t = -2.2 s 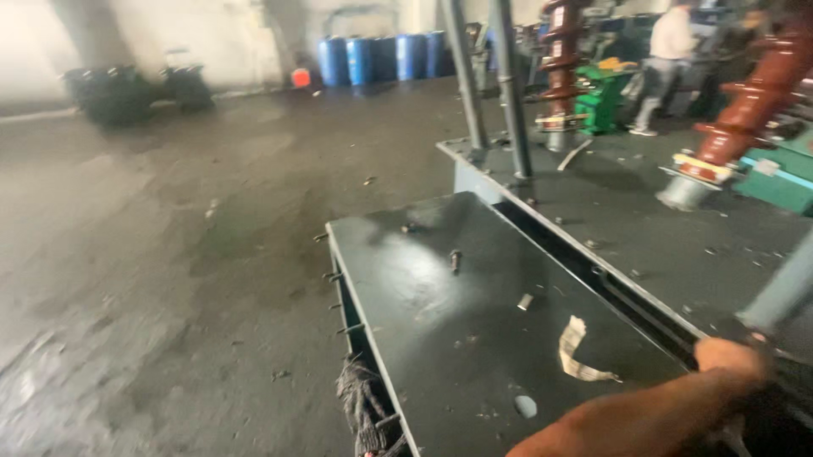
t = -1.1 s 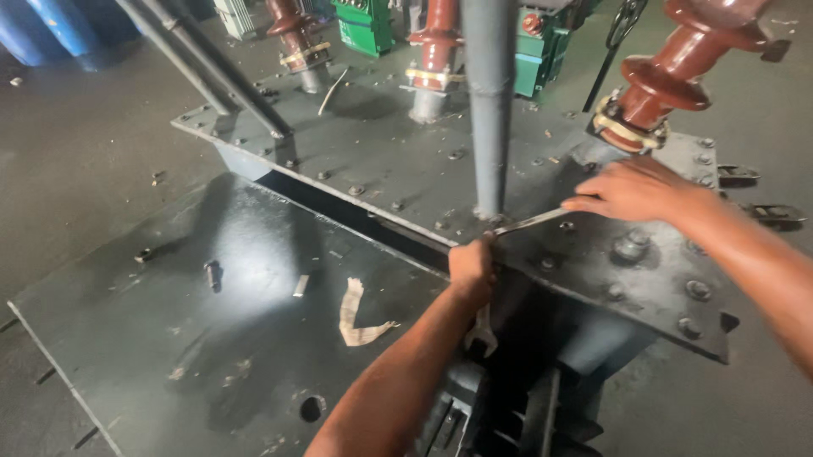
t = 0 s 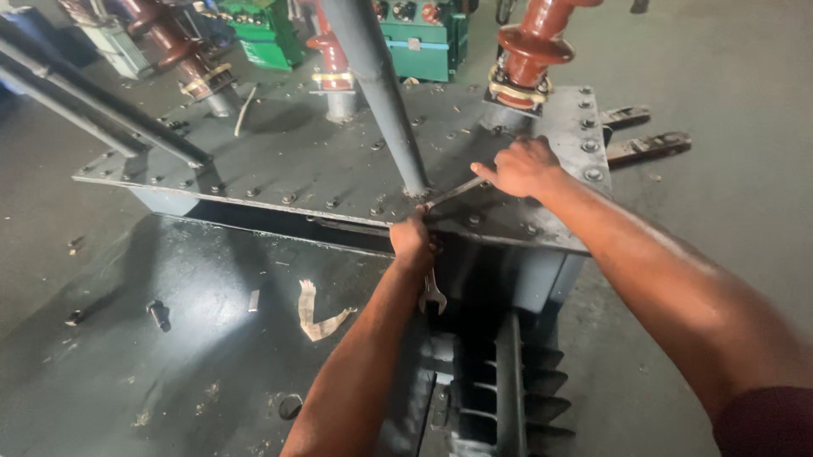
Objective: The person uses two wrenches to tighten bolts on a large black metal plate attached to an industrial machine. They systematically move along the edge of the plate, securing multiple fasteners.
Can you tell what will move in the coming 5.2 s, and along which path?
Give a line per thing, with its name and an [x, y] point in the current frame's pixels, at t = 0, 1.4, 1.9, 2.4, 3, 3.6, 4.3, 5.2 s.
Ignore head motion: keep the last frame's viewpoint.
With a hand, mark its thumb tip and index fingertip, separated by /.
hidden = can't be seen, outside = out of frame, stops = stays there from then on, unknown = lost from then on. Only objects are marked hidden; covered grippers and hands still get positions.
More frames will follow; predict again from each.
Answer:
open-ended steel wrench: [429, 273] [451, 269] [418, 271] [397, 273] [468, 291] [478, 282] [501, 272] [501, 263]
long steel ring wrench: [470, 185] [493, 216] [498, 182] [586, 207] [566, 204] [478, 219] [479, 210] [473, 199]
left hand: [422, 205]/[429, 217] [432, 197]/[438, 216] [415, 221]/[432, 225] [400, 243]/[412, 244] [465, 263]/[463, 250] [469, 249]/[477, 236] [469, 238]/[483, 223] [454, 208]/[470, 210]
right hand: [475, 169]/[509, 178] [506, 210]/[542, 234] [517, 190]/[520, 188] [606, 214]/[608, 214] [554, 215]/[575, 212] [473, 219]/[470, 208] [475, 217]/[483, 210] [466, 206]/[479, 196]

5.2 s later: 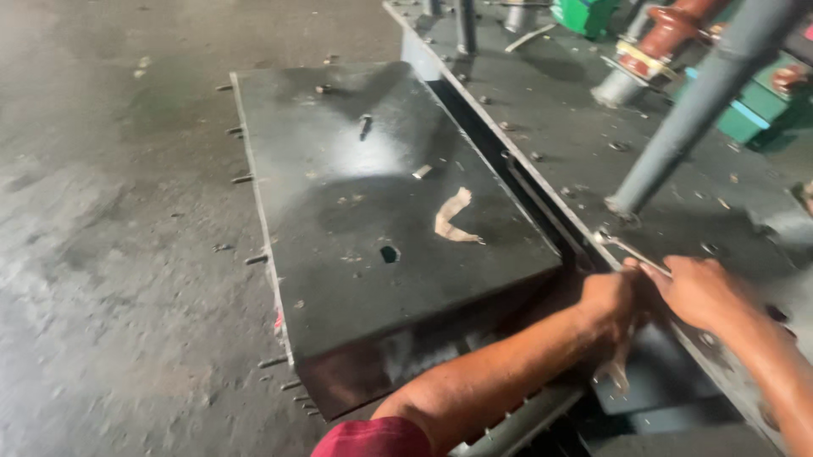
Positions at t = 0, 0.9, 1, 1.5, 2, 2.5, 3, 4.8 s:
open-ended steel wrench: [622, 345] [596, 351] [599, 350] [596, 348] [592, 343] [576, 325] [581, 320] [577, 330]
long steel ring wrench: [661, 270] [687, 330] [665, 330] [707, 299] [669, 346] [749, 307] [724, 305] [781, 332]
left hand: [632, 260]/[646, 277] [643, 267]/[637, 283] [644, 266]/[639, 279] [641, 259]/[638, 281] [638, 260]/[638, 273] [622, 249]/[619, 265] [625, 246]/[622, 262] [631, 255]/[634, 266]
right hand: [647, 269]/[668, 273] [674, 341]/[680, 348] [654, 352]/[663, 354] [726, 301]/[729, 310] [652, 379]/[661, 373] [800, 307]/[812, 319] [758, 323]/[783, 340] [797, 355]/[789, 356]

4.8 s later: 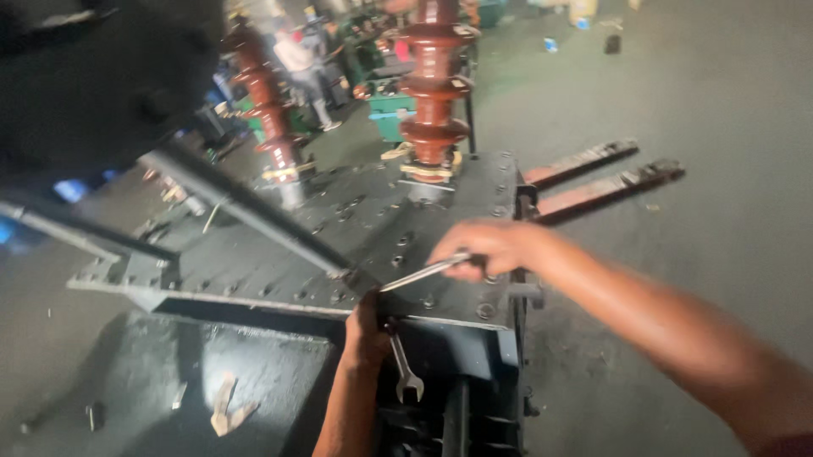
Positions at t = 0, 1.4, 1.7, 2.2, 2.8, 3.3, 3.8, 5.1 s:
open-ended steel wrench: [400, 358] [439, 339] [428, 345] [420, 349] [430, 344] [437, 349] [419, 361] hidden
long steel ring wrench: [426, 272] [470, 250] [475, 262] [454, 256] [453, 277] [436, 310] [417, 322] [405, 330]
left hand: [374, 284]/[384, 288] [390, 273]/[404, 282] [382, 277]/[395, 283] [386, 278]/[395, 286] [392, 273]/[397, 285] [394, 275]/[402, 285] [388, 284]/[394, 292] [387, 284]/[394, 290]
right hand: [441, 275]/[442, 278] [487, 246]/[483, 252] [489, 256]/[499, 268] [468, 245]/[488, 248] [461, 281]/[488, 283] [442, 311]/[440, 321] [423, 332]/[422, 336] [401, 335]/[413, 338]

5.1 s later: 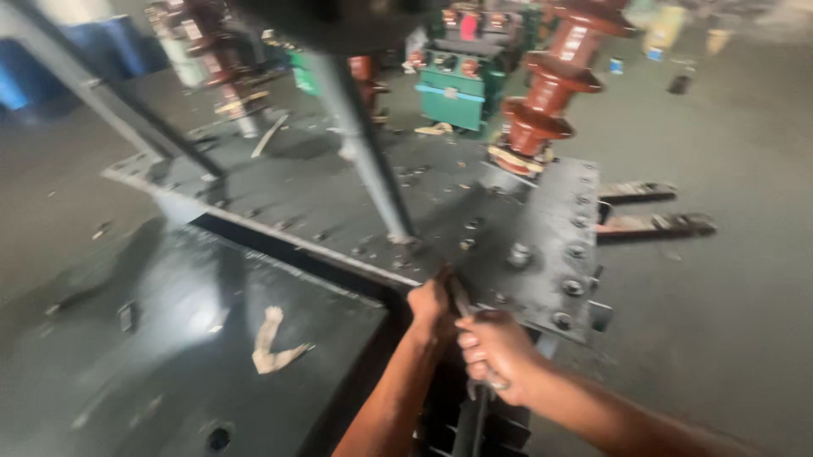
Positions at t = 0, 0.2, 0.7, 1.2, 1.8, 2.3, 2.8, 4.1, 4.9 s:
open-ended steel wrench: hidden hidden [459, 360] [466, 352] [475, 345] [465, 362] [460, 357] [470, 355] outside
long steel ring wrench: [469, 320] [469, 327] [520, 269] [516, 278] [513, 305] [515, 306] [508, 250] [521, 295] [552, 277]
left hand: [446, 265]/[450, 273] [444, 271]/[447, 282] [446, 269]/[450, 278] [447, 262]/[451, 274] [452, 259]/[453, 261] [450, 270]/[454, 271] [443, 269]/[446, 277] [454, 266]/[454, 268] [491, 407]/[505, 410]
right hand: [463, 323]/[475, 330] [462, 326]/[467, 334] [545, 259]/[542, 269] [533, 283]/[558, 287] [520, 311]/[546, 326] [520, 317]/[552, 329] [520, 248]/[540, 241] [523, 304]/[564, 318] [591, 310]/[584, 326]

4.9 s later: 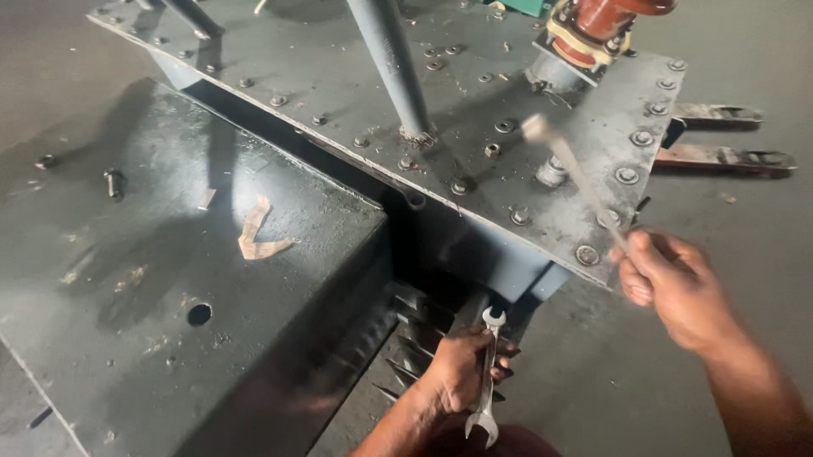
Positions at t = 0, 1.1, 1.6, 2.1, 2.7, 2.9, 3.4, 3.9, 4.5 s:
open-ended steel wrench: [488, 374] [499, 291] [503, 290] [506, 293] [512, 294] [511, 295] [509, 297] [508, 288] [505, 295]
long steel ring wrench: [591, 197] [513, 212] [528, 201] [602, 202] [605, 209] [607, 193] [598, 178] [582, 243] [610, 181]
left hand: [487, 322]/[501, 326] [496, 238]/[508, 234] [496, 205]/[519, 220] [527, 197]/[538, 215] [534, 191]/[538, 217] [535, 189]/[541, 214] [534, 190]/[533, 223] [532, 183]/[532, 210] [531, 190]/[526, 225]
right hand: [628, 242]/[613, 258] [516, 218]/[530, 212] [529, 204]/[551, 207] [587, 197]/[603, 197] [582, 201]/[608, 212] [566, 184]/[589, 189] [592, 169]/[611, 171] [596, 250]/[624, 269] [607, 173]/[636, 181]

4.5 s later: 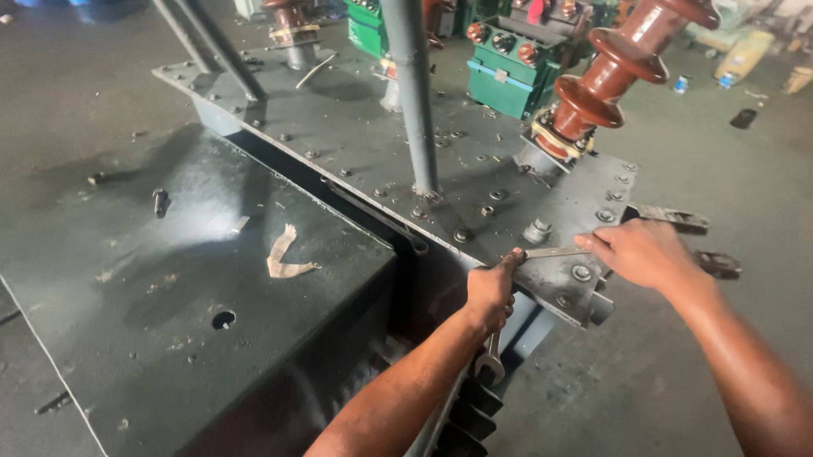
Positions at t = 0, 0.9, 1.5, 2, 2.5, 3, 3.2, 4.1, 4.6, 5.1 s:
open-ended steel wrench: [494, 340] [493, 333] [491, 343] [490, 334] [489, 342] [486, 350] [486, 349] [481, 325] [486, 342] [486, 344]
long steel ring wrench: [582, 250] [570, 301] [570, 250] [567, 296] [576, 255] [566, 239] [567, 244] [569, 300] [561, 318] [526, 323]
left hand: [519, 250]/[514, 279] [512, 249]/[511, 274] [514, 249]/[508, 281] [512, 244]/[509, 270] [512, 252]/[517, 271] [510, 247]/[505, 276] [506, 237]/[503, 272] [507, 244]/[510, 271] [508, 254]/[508, 279] [508, 253]/[505, 279]
right hand: [579, 242]/[602, 252] [563, 303]/[582, 319] [565, 240]/[575, 244] [559, 291]/[577, 313] [571, 252]/[592, 257] [565, 235]/[588, 240] [574, 251]/[592, 248] [572, 309]/[571, 322] [574, 323]/[560, 334] [521, 333]/[522, 343]

